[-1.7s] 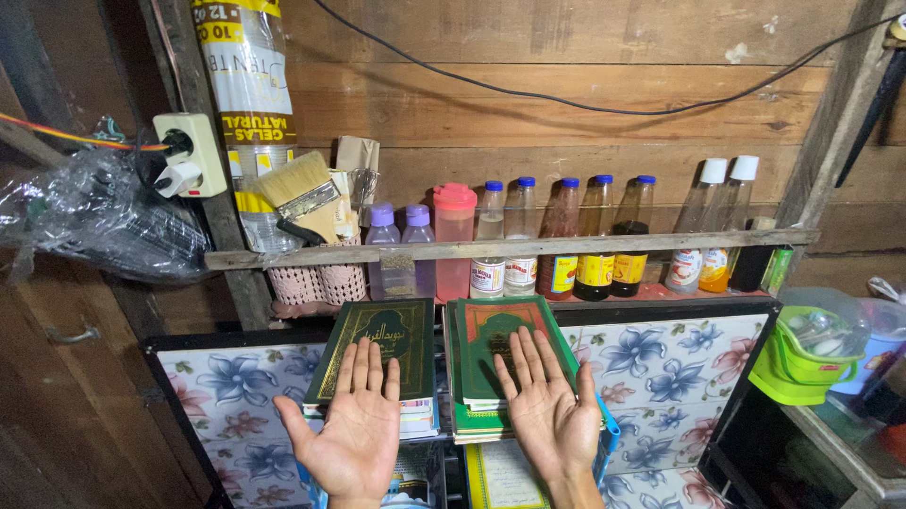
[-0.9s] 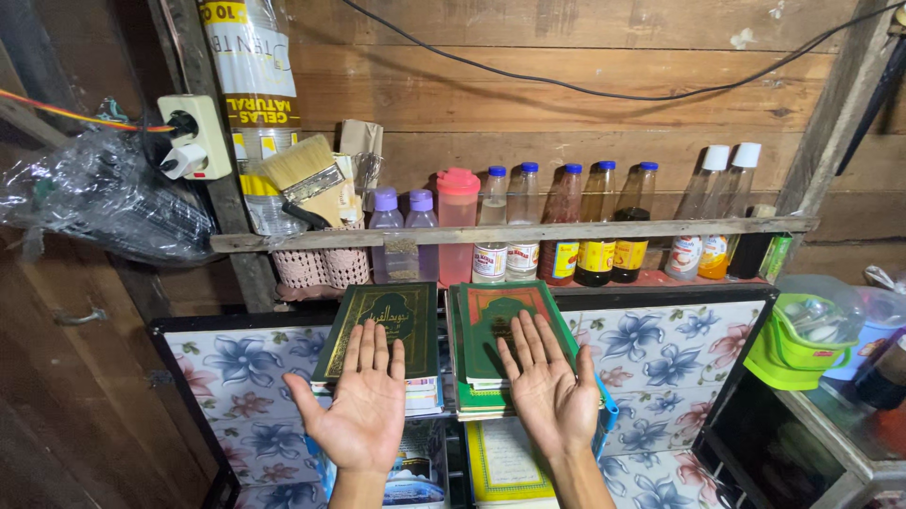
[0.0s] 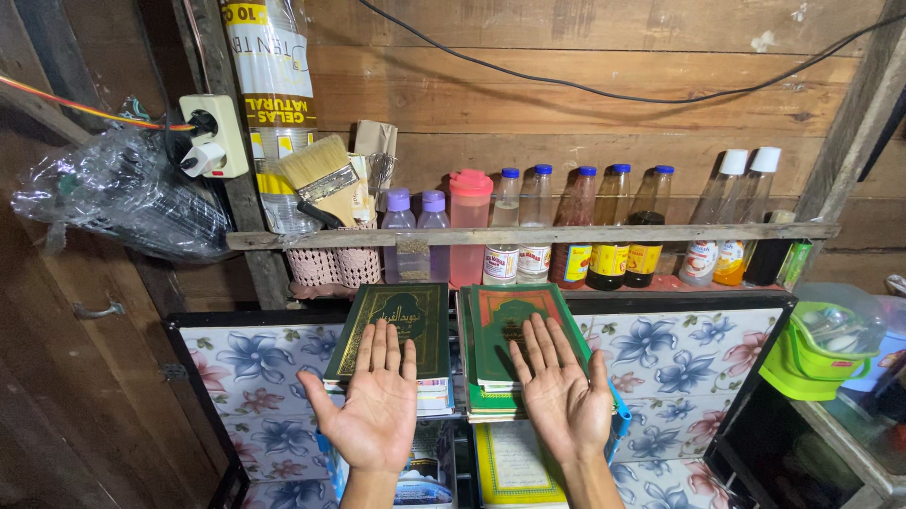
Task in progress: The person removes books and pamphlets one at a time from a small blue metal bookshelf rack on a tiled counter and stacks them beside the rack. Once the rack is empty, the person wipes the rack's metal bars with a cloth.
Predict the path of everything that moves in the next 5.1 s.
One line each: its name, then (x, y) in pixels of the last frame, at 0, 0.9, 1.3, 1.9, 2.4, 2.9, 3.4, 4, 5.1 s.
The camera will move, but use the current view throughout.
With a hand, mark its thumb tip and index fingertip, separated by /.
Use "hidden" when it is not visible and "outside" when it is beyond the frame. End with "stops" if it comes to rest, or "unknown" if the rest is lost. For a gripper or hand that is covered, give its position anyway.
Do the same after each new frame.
small dark green book with red arch: (518, 328) (518, 328) (518, 328) (518, 328) (550, 341) (690, 390) outside outside (702, 478)
left hand: (297, 374)/(375, 322) (302, 374)/(379, 322) (308, 369)/(381, 318) (556, 422)/(523, 349) (541, 413)/(547, 380) outside/(682, 478) outside outside (674, 507)/outside
right hand: (600, 346)/(546, 315) (604, 346)/(551, 315) (609, 339)/(547, 309) (570, 351)/(598, 319) (593, 376)/(599, 347) (780, 469)/(762, 436) outside outside outside

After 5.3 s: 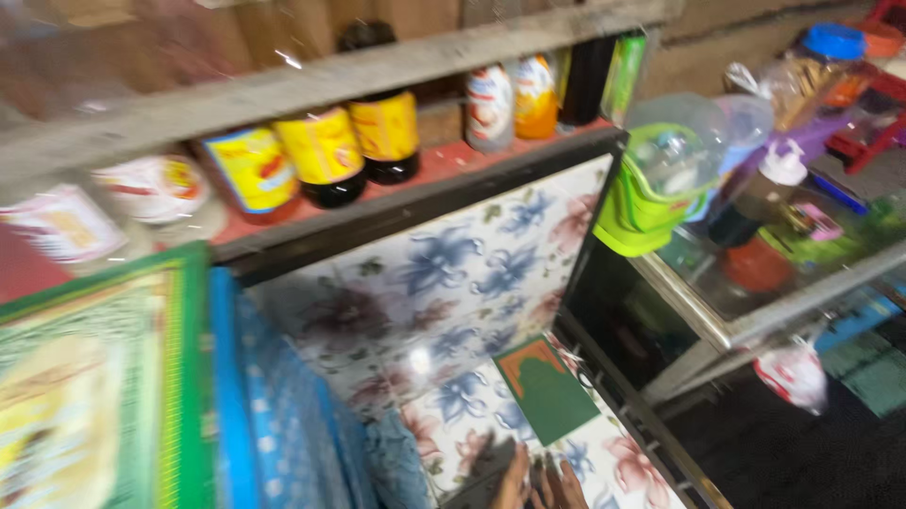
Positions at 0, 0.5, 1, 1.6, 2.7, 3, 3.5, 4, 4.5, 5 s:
pale green booklet with yellow oval: (64, 403) (64, 403) (64, 403) outside (563, 468) (555, 418) (551, 379) (553, 377) (556, 369) (556, 369)
left hand: (517, 434)/(530, 435) outside/(442, 488) outside outside outside/(525, 496) (536, 466)/(532, 442) (545, 433)/(538, 404) (553, 456)/(538, 426) outside/(471, 470) outside
right hand: (557, 452)/(558, 440) (504, 503)/(488, 435) outside outside outside/(605, 503) (605, 448)/(593, 437) (592, 404)/(591, 388) (567, 431)/(564, 417) (506, 434)/(495, 391) outside/(218, 508)

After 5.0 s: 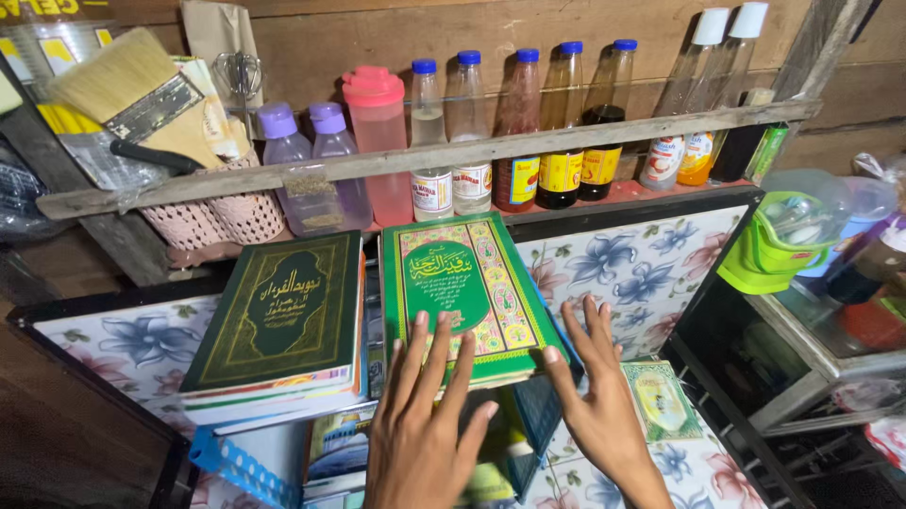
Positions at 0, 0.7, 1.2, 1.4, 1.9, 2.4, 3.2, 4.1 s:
bright green book with pink floral border: (460, 297) (550, 359) (698, 410) (693, 469) (659, 440) (656, 413) (666, 420) (666, 420)
left hand: (488, 406)/(470, 345) (580, 479)/(581, 451) (653, 481)/(612, 418) outside/(633, 481) (638, 476)/(625, 464) (649, 459)/(645, 440) (625, 469)/(620, 443) (488, 398)/(482, 349)
right hand: (547, 355)/(560, 306) (672, 444)/(661, 396) outside/(820, 489) outside (743, 464)/(733, 451) (738, 457)/(729, 450) (668, 454)/(656, 439) (537, 411)/(530, 366)

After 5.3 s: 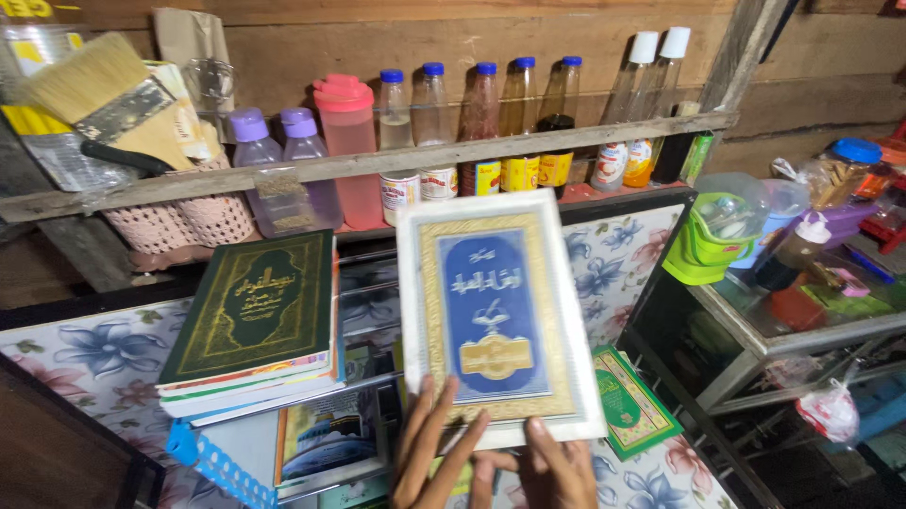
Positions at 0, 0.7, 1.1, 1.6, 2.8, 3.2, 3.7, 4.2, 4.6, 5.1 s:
white book with blue and gold panel: (494, 317) (671, 435) (634, 440) (618, 401) (624, 389) stops
dark green book with gold ornament: (258, 304) (258, 304) (258, 304) (258, 304) (258, 304) (258, 304) (276, 304) (327, 332) (441, 322) (653, 445)
left hand: (477, 453)/(479, 415) (617, 487)/(610, 452) (592, 490)/(591, 469) (597, 448)/(592, 436) (545, 492)/(560, 464) (262, 438)/(247, 398) (224, 401)/(195, 363) (289, 440)/(271, 410) (397, 444)/(364, 406) (631, 496)/(636, 484)
right hand: (536, 430)/(536, 389) (700, 506)/(698, 491) (661, 482)/(651, 475) (647, 438)/(640, 435) (633, 414)/(634, 385) (502, 365)/(507, 319) (320, 361)/(309, 329) (412, 358)/(400, 350) (544, 373)/(553, 346) (738, 507)/(745, 496)

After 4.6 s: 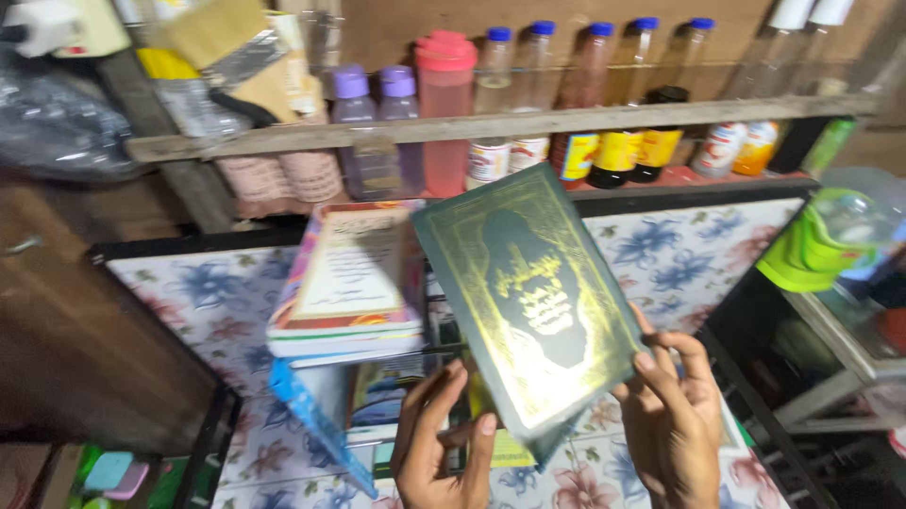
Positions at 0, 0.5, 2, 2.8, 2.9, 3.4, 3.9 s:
dark green book with gold ornament: (529, 297) (737, 453) (679, 378) (664, 373) stops
left hand: (488, 415)/(458, 373) (712, 503)/(717, 491) (671, 405)/(669, 405) (728, 433)/(706, 377) (739, 429)/(720, 362) (475, 405)/(460, 333) (341, 363)/(310, 325)
right hand: (648, 367)/(662, 340) outside (702, 425)/(710, 417) (710, 411)/(703, 382) (734, 410)/(722, 370) (601, 383)/(565, 306) (449, 344)/(437, 295)

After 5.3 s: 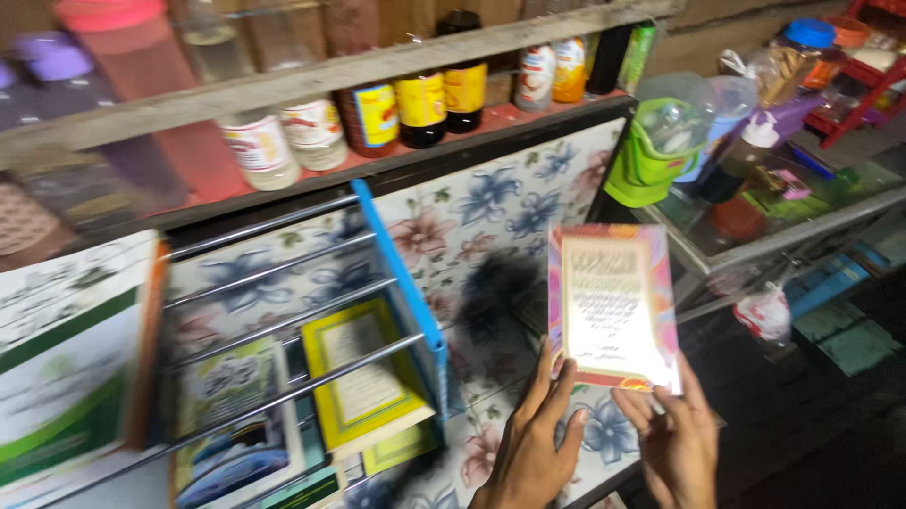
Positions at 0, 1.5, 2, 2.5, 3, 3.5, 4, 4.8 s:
pink-bordered book with cream panel: (610, 307) (558, 322) stops
white and green book with black lettering: (68, 361) (68, 361) (68, 361) (68, 361) (45, 370) (253, 418) (578, 380) (563, 336)
left hand: (582, 419)/(569, 365) (570, 387)/(554, 357) (533, 429)/(547, 389) outside outside outside (555, 496)/(554, 454) (580, 381)/(555, 358)
right hand: (660, 393)/(667, 349) (596, 362)/(598, 351) (588, 333)/(585, 293) (220, 396)/(210, 323) (122, 433)/(127, 347) (362, 432)/(372, 364) (647, 447)/(646, 402) (601, 350)/(597, 344)

